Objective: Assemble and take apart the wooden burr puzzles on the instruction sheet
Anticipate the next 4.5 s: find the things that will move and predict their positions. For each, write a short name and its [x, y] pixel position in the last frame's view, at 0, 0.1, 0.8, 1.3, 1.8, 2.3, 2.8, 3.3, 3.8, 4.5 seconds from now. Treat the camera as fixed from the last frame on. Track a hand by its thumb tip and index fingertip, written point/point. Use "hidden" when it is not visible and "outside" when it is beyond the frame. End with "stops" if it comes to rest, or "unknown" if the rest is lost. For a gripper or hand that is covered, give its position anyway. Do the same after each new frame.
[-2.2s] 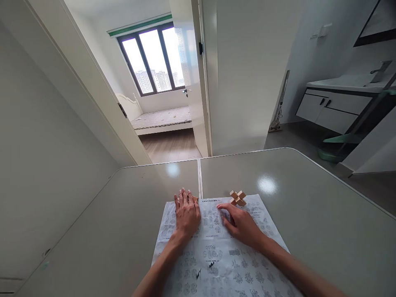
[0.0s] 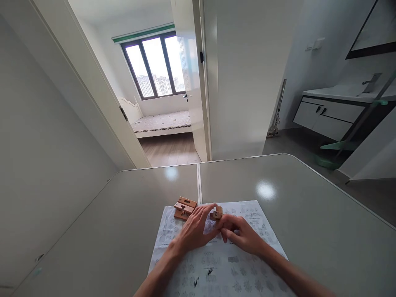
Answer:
light wooden cross burr puzzle: [217, 214] [215, 216] [214, 216] [216, 216] [217, 219] [217, 220] [215, 220] [216, 223] [217, 223] [216, 219]
left hand: [202, 225]/[201, 202] [203, 227]/[203, 205] [201, 226]/[198, 205] [201, 227]/[199, 202] [204, 229]/[203, 208] [207, 229]/[202, 209] [206, 229]/[206, 211] [208, 233]/[206, 215] [205, 230]/[203, 210] [205, 226]/[203, 208]
right hand: [205, 226]/[203, 229] [205, 227]/[205, 230] [209, 218]/[203, 217] [207, 211]/[204, 214] [202, 221]/[200, 223] [204, 223]/[210, 231] [205, 226]/[203, 237] [203, 229]/[207, 242] [204, 221]/[204, 225] [204, 221]/[204, 226]

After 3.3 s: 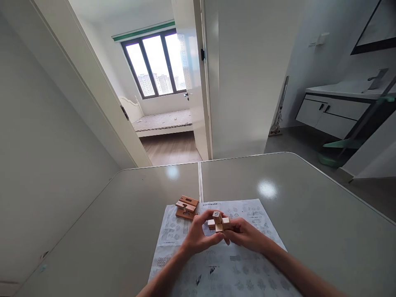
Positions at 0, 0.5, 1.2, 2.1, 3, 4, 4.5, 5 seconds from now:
left hand: [210, 231]/[208, 213] [207, 229]/[204, 209] [207, 224]/[205, 207] [194, 208]/[200, 240] [206, 220]/[202, 206] [208, 225]/[205, 211] [204, 217]/[204, 207] [202, 224]/[204, 218]
right hand: [205, 228]/[209, 241] [206, 220]/[206, 224] [205, 219]/[205, 225] [203, 227]/[200, 218] [204, 219]/[199, 216] [205, 223]/[201, 224] [203, 220]/[206, 224] [204, 222]/[207, 226]

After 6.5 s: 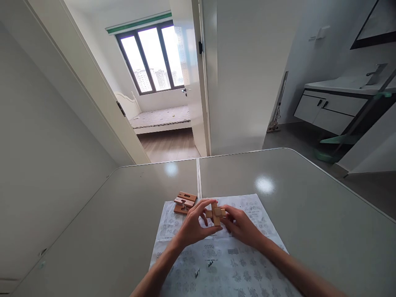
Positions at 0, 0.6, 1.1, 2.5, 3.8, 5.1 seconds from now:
light wooden cross burr puzzle: [217, 213] [217, 210] [224, 206] [219, 205] [223, 208] [224, 226]
light notched wooden puzzle bar: [215, 214] [199, 199] [206, 207] [203, 203] stops
left hand: [204, 225]/[201, 199] [189, 203]/[181, 186] [193, 210]/[191, 194] [195, 203]/[196, 213] [203, 212]/[202, 221] [194, 211]/[195, 212]
right hand: [203, 213]/[200, 213] [203, 211]/[200, 212] [206, 210]/[200, 206] [212, 197]/[206, 211] [212, 204]/[223, 218] [211, 217]/[220, 231]

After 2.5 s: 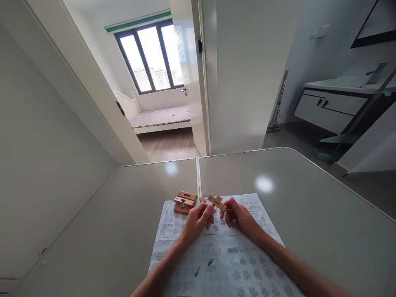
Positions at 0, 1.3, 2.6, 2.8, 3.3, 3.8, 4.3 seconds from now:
light wooden cross burr puzzle: [218, 204] [222, 208] [224, 225] [220, 204] [221, 206] [217, 208] [213, 204]
light notched wooden puzzle bar: [216, 203] [219, 206] [213, 205] [211, 204] [212, 208] [212, 214] [208, 212]
left hand: [195, 202]/[195, 212] [202, 212]/[201, 220] [194, 210]/[194, 211] [193, 208]/[190, 214] [197, 212]/[192, 218] [198, 219]/[201, 206] [199, 215]/[202, 209]
right hand: [212, 196]/[205, 210] [211, 203]/[222, 217] [211, 216]/[219, 230] [208, 206]/[213, 223] [202, 209]/[211, 218] [203, 214]/[209, 219] [206, 213]/[208, 219]

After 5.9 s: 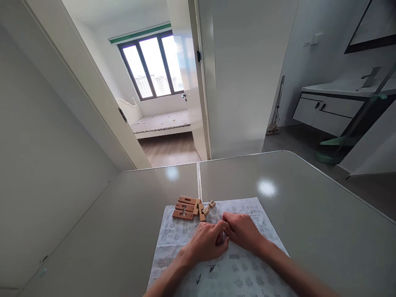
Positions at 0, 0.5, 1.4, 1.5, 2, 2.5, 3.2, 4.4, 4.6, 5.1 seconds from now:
left hand: [207, 235]/[209, 230] [207, 235]/[210, 231] [207, 235]/[210, 230] [207, 235]/[210, 230] [207, 235]/[210, 229] [207, 235]/[210, 230] [207, 235]/[210, 230] [194, 213]/[195, 214] [177, 198]/[179, 196] [171, 196]/[174, 194]

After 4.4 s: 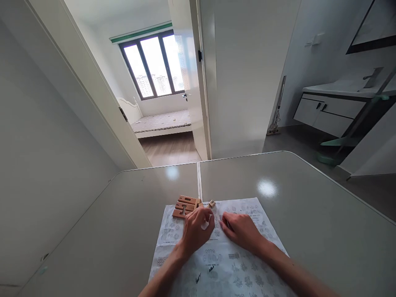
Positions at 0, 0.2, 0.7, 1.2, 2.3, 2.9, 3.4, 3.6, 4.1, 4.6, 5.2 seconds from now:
left hand: [194, 213]/[195, 214] [177, 198]/[179, 195] [171, 196]/[174, 193] [170, 196]/[172, 195] [173, 198]/[173, 198] [173, 199]/[173, 198] [173, 198]/[173, 198] [173, 198]/[173, 196] [172, 198]/[172, 198] stops

